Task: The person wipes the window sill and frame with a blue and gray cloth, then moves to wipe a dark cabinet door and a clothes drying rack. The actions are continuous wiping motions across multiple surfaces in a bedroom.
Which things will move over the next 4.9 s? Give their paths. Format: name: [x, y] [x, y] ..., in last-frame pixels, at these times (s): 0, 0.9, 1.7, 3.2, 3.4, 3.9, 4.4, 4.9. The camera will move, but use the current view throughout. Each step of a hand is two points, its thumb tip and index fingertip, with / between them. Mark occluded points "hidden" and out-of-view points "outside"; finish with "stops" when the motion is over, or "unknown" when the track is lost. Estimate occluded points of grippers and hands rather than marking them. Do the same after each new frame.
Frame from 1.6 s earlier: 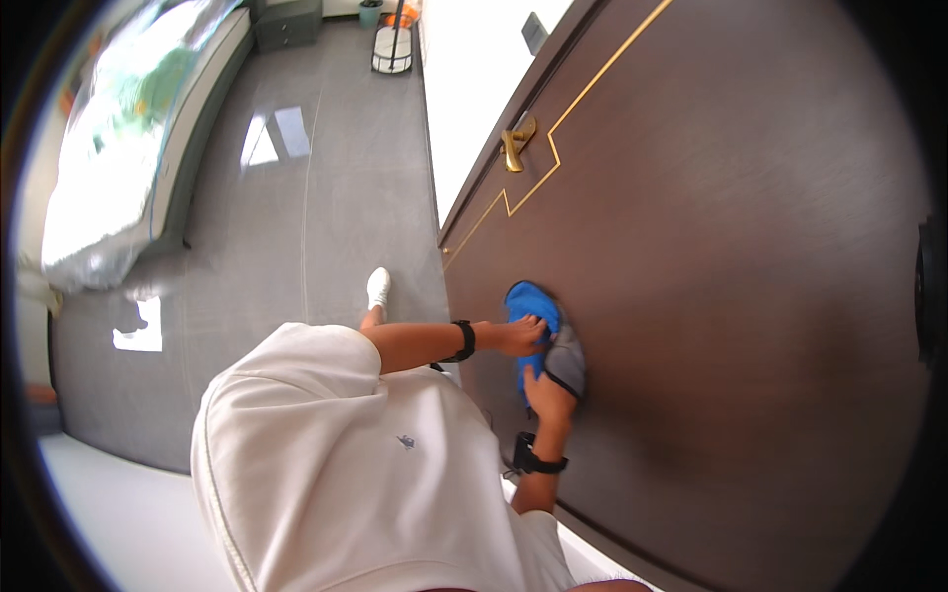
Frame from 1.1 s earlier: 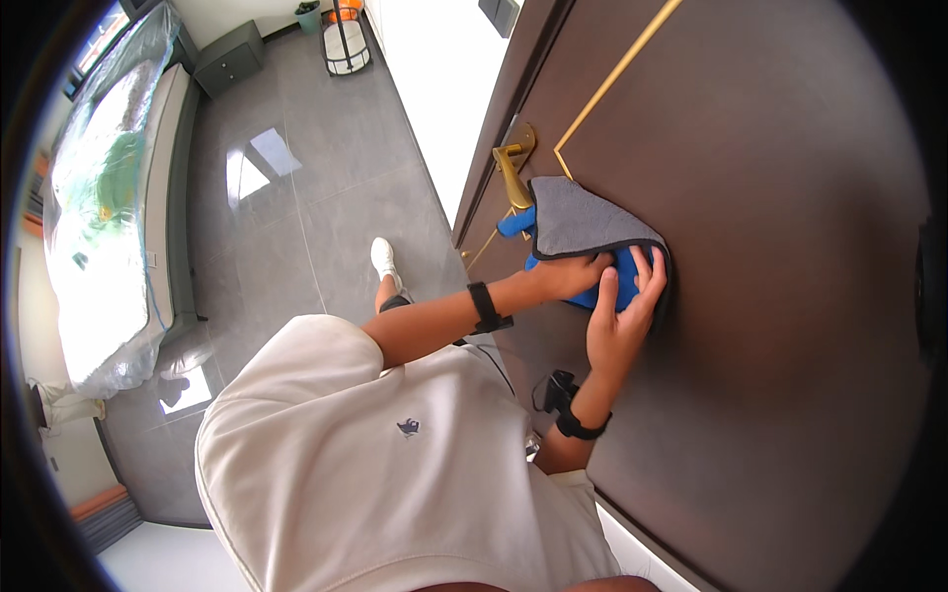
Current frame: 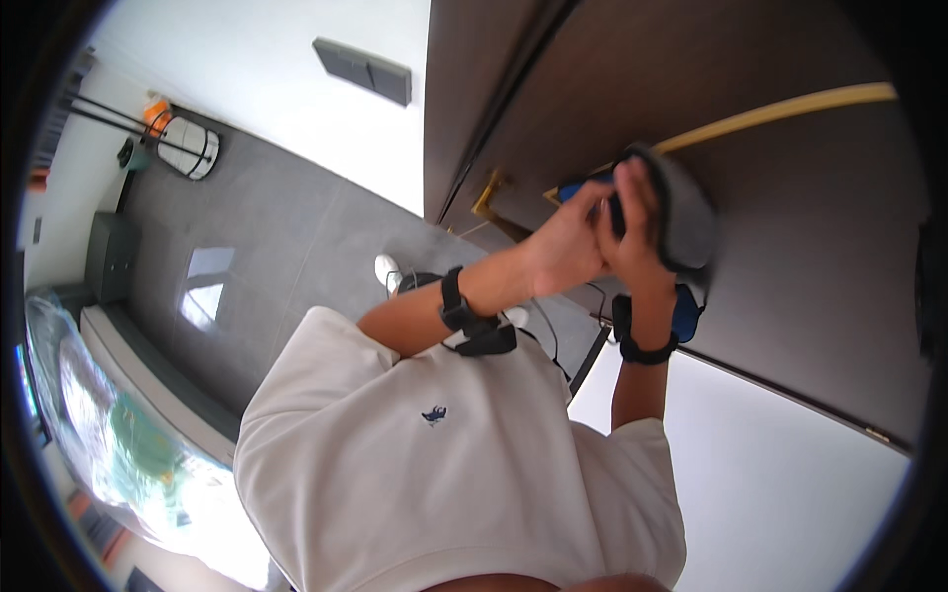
blue and gray cloth: [664, 219] [592, 211] [579, 139] [527, 110] [500, 138] [252, 154] [151, 153] [105, 147]
left hand: [607, 187]/[645, 211] [551, 193]/[554, 187] [581, 207]/[597, 145] [520, 170]/[534, 108] [481, 198]/[499, 144] [273, 166]/[263, 137] [153, 161]/[138, 142] [126, 182]/[99, 183]
right hand: [603, 207]/[611, 171] [612, 245]/[634, 213] [606, 222]/[638, 207] [547, 145]/[616, 105] [501, 139]/[584, 120] [263, 151]/[259, 131] [161, 147]/[149, 135] [113, 103]/[113, 114]

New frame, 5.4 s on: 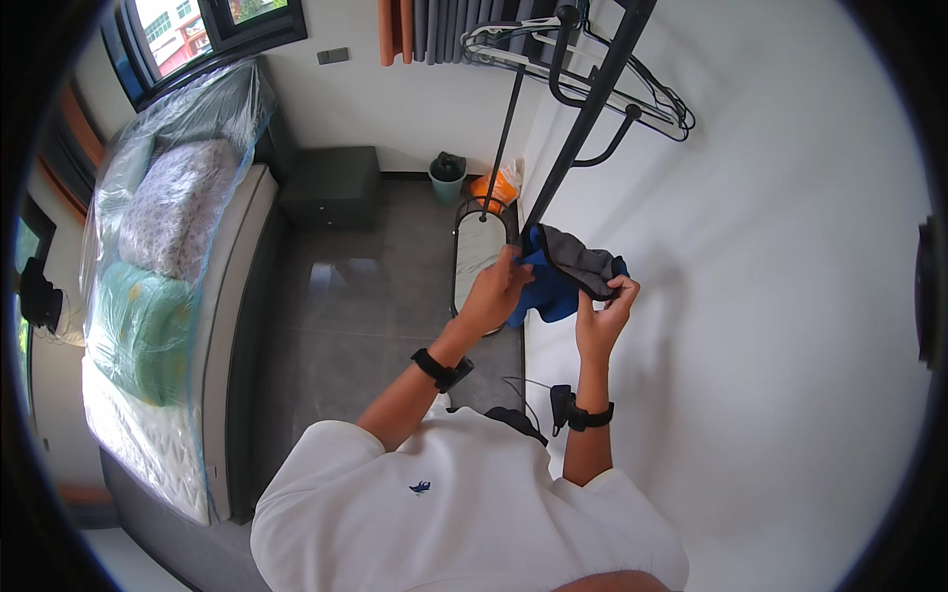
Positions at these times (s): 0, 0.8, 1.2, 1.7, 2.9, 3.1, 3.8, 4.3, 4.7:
blue and gray cloth: [563, 274] [595, 52] [582, 65] [577, 84] [543, 109] [557, 152] [593, 161] [560, 208] [586, 168]
left hand: [526, 271]/[522, 255] [574, 43]/[579, 17] [568, 57]/[577, 39] [569, 84]/[553, 59] [567, 173]/[563, 146] [568, 202]/[567, 175] [595, 179]/[594, 154] [583, 214]/[575, 188] [604, 175]/[591, 148]
right hand: [581, 284]/[607, 280] [599, 58]/[651, 58] [567, 118]/[596, 106] [576, 138]/[633, 107] [556, 118]/[570, 73] [554, 161]/[561, 129] [629, 153]/[686, 160] [591, 207]/[580, 193] [615, 157]/[614, 150]

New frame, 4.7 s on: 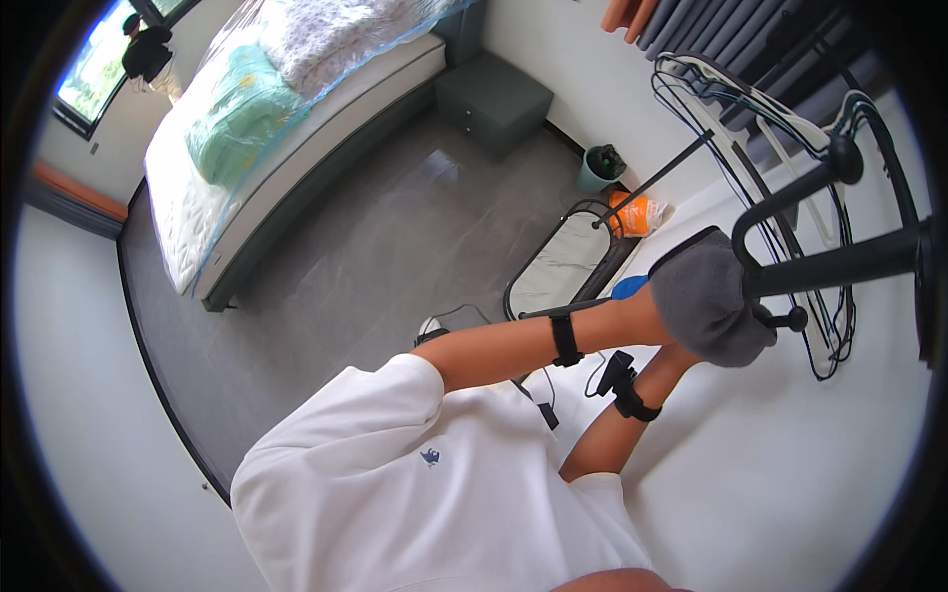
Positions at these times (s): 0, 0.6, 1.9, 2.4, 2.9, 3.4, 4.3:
blue and gray cloth: [704, 299] [673, 326] [588, 317] [672, 218] [757, 94] [803, 91] [802, 101]
left hand: [709, 328]/[723, 291] [649, 351]/[680, 321] [590, 289]/[596, 296] [681, 206]/[689, 220] [759, 102]/[770, 113] [802, 98]/[812, 93] [798, 100]/[810, 93]
right hand: [738, 314]/[745, 301] [697, 308]/[703, 310] [586, 307]/[588, 307] [653, 215]/[651, 225] [758, 85]/[753, 86] [795, 88]/[804, 90] [836, 100]/[850, 115]

